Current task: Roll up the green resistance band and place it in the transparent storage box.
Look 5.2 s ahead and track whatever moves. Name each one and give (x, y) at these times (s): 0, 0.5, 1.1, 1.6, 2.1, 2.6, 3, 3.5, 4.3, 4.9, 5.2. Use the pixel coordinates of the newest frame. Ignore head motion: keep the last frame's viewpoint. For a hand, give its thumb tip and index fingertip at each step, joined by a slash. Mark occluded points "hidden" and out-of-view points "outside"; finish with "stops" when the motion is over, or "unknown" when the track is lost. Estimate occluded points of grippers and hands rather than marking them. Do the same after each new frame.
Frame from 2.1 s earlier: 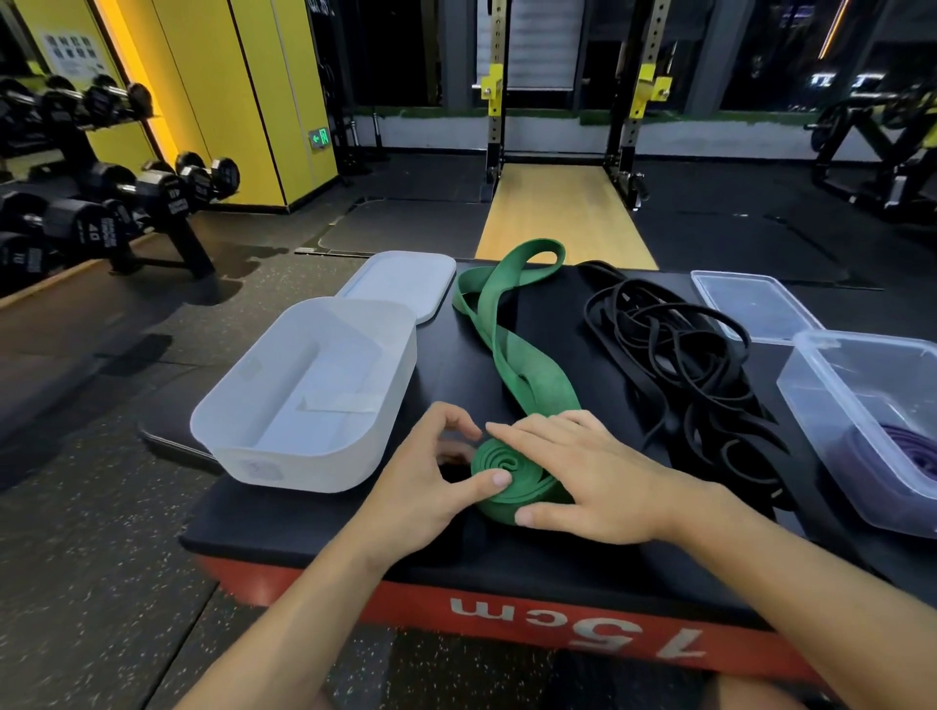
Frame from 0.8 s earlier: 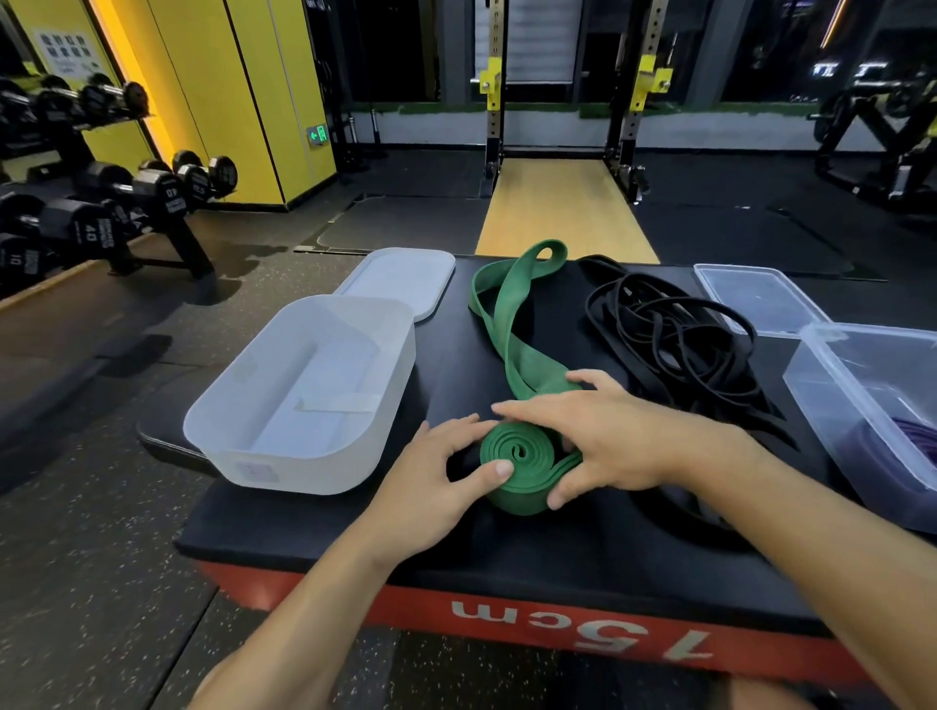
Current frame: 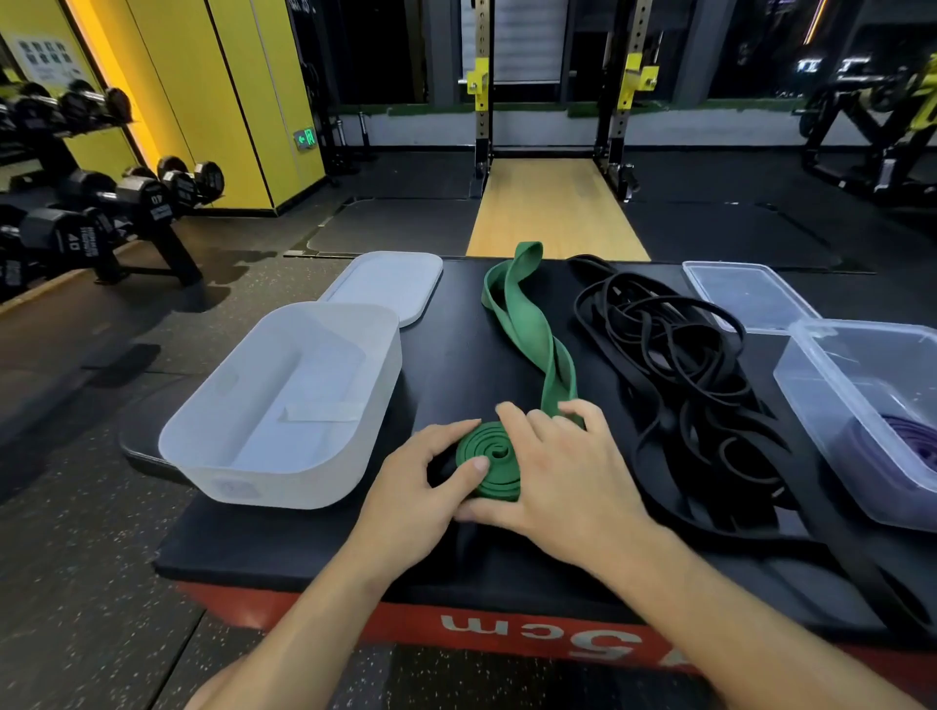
green resistance band: (495, 447) (502, 449) (506, 441) (513, 443) (517, 443) (518, 443) (517, 443) (515, 444) (515, 446) (509, 457) (517, 455)
left hand: (483, 458)/(482, 420) (489, 466)/(484, 421) (501, 461)/(499, 436) (500, 463)/(491, 435) (498, 464)/(496, 436) (498, 465)/(496, 437) (499, 462)/(496, 439) (498, 462)/(495, 435) (493, 465)/(485, 417) (513, 486)/(502, 425) (504, 478)/(492, 432)
right hand: (455, 493)/(512, 429) (510, 503)/(489, 401) (460, 501)/(546, 455) (571, 456)/(542, 420) (572, 433)/(581, 433) (601, 442)/(590, 444) (598, 427)/(595, 409) (611, 409)/(576, 389) (528, 504)/(504, 407) (507, 531)/(495, 394) (515, 532)/(504, 427)

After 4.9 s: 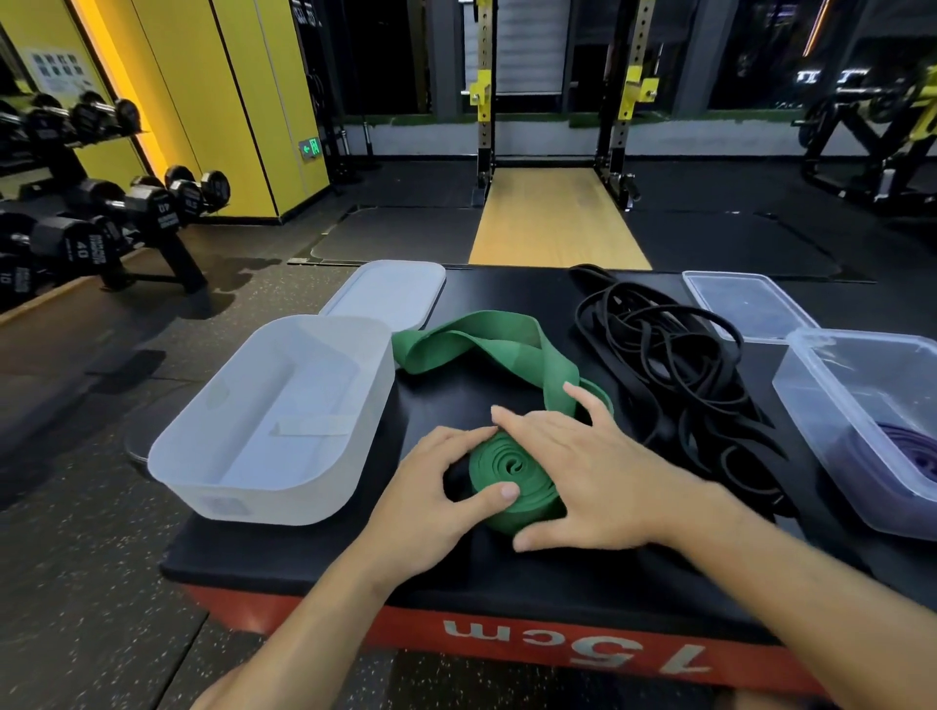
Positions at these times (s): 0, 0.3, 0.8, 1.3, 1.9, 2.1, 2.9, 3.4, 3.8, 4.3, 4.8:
green resistance band: (511, 464) (519, 462) (504, 457) (509, 460) (513, 462) (517, 462) (519, 444) (509, 450) (512, 446) (515, 451) (517, 452)
left hand: (514, 492)/(503, 432) (506, 485)/(494, 439) (498, 482)/(485, 432) (501, 486)/(490, 431) (497, 482)/(483, 441) (493, 464)/(479, 428) (504, 477)/(497, 424) stops
right hand: (509, 537)/(497, 402) (517, 538)/(506, 435) (472, 516)/(539, 461) (529, 519)/(534, 420) (544, 520)/(485, 401) (529, 536)/(502, 429) (595, 349)/(594, 355) (546, 377)/(536, 394) (542, 373)/(553, 372) (538, 375)/(562, 386) (522, 410)/(572, 351)

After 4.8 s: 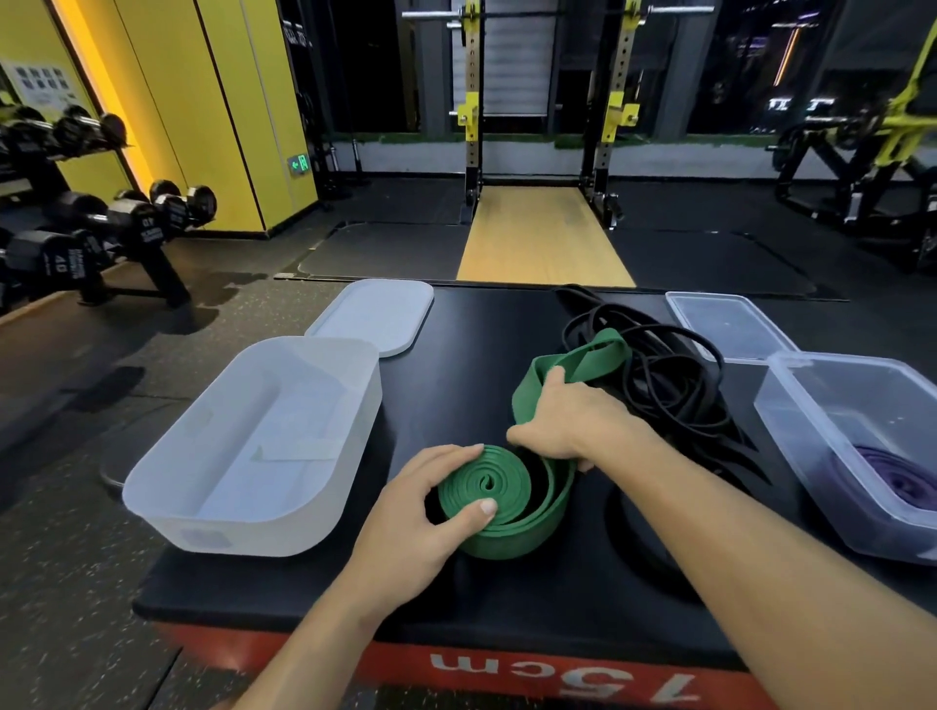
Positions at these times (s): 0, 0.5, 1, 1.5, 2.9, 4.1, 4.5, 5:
left hand: (489, 505)/(487, 450) (490, 505)/(486, 450) (488, 504)/(485, 452) (487, 501)/(485, 451) (475, 508)/(470, 454) (480, 506)/(472, 456) (478, 495)/(469, 453) (477, 498)/(465, 453)
right hand: (511, 432)/(560, 372) (591, 433)/(601, 421) (516, 400)/(532, 389) (502, 440)/(504, 463) (515, 567)/(487, 436) (553, 532)/(460, 428) (494, 568)/(528, 466) (534, 528)/(516, 453)

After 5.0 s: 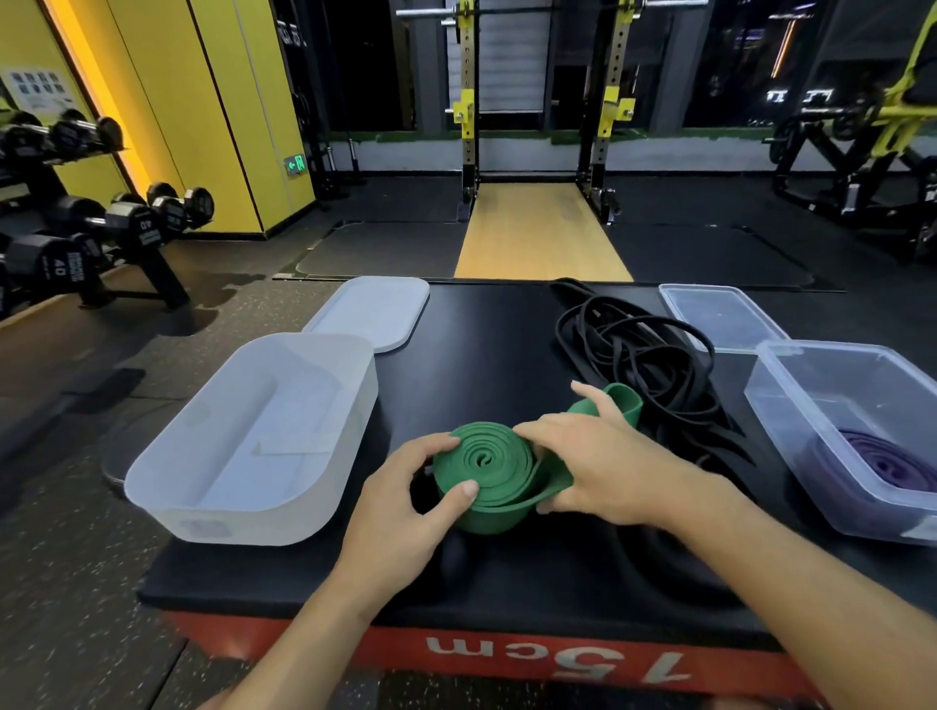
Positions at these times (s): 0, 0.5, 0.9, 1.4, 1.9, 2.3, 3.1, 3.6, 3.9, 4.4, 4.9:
green resistance band: (493, 468) (489, 469) (481, 463) (494, 471) (519, 484) (518, 504) (514, 475) (508, 475) (495, 467) (488, 469) (481, 463)
left hand: (470, 486)/(459, 443) (473, 485)/(459, 442) (456, 469)/(463, 452) (460, 470)/(477, 451) stops
right hand: (526, 515)/(509, 443) (519, 518)/(473, 407) (464, 527)/(485, 420) (597, 468)/(572, 425) (626, 339)/(594, 362) (554, 505)/(570, 500) (616, 390)/(563, 378) (637, 410)/(597, 396) (579, 380)/(569, 376) (516, 420)/(535, 425) (519, 402)/(526, 414)

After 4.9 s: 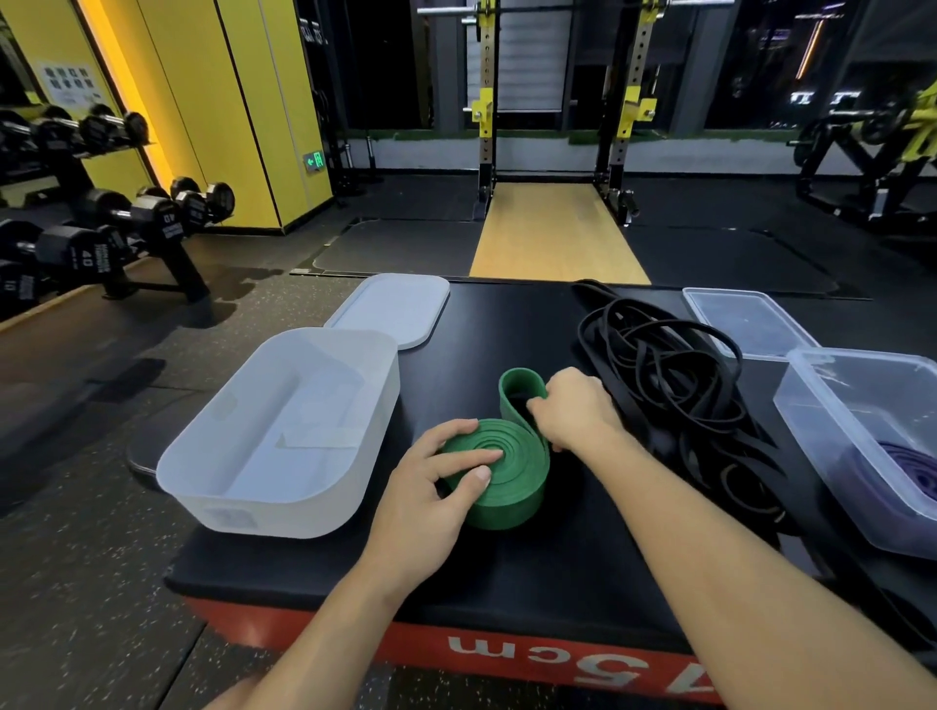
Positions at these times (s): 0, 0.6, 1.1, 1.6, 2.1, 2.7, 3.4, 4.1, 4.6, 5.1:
green resistance band: (504, 464) (500, 467) (495, 468) (494, 472) (488, 475) (498, 482) (508, 488) (847, 379) outside (869, 374)
left hand: (480, 468)/(500, 453) (483, 470)/(500, 449) (484, 478)/(447, 396) (496, 479)/(438, 401) (496, 485)/(458, 431) (501, 480)/(465, 429) (515, 478)/(475, 446) (763, 418)/(770, 416) (871, 391)/(856, 375) (841, 412)/(800, 350)
right hand: (542, 403)/(549, 416) (499, 401)/(520, 436) (503, 420)/(464, 422) (499, 421)/(466, 427) (511, 534)/(471, 410) (505, 558)/(475, 424) (521, 541)/(488, 436) (844, 422)/(818, 312) (929, 428)/(924, 356) (860, 417)/(863, 324)

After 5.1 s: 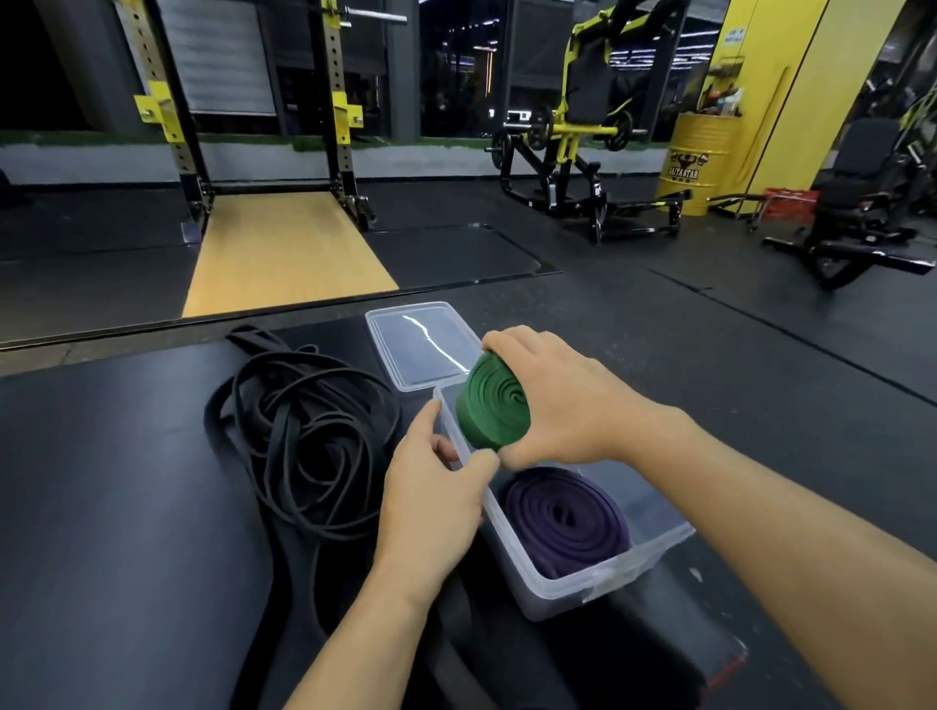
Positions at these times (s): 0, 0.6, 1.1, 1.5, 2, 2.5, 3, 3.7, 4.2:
green resistance band: (498, 401) (500, 422) (500, 419) (500, 415) (501, 419) (489, 429) (487, 427) (485, 429) (494, 432)
left hand: (482, 454)/(439, 386) (472, 439)/(446, 379) (468, 435)/(445, 380) (470, 438)/(446, 380) (471, 441)/(447, 382) (471, 444)/(451, 382) (472, 443)/(455, 384) (479, 449)/(456, 385) (480, 452)/(468, 384)
right hand: (499, 455)/(484, 345) (505, 488)/(483, 375) (488, 485)/(480, 378) (481, 471)/(480, 362) (484, 467)/(480, 383) (475, 484)/(454, 410) (475, 481)/(461, 411) (463, 485)/(457, 428) (477, 473)/(460, 394)

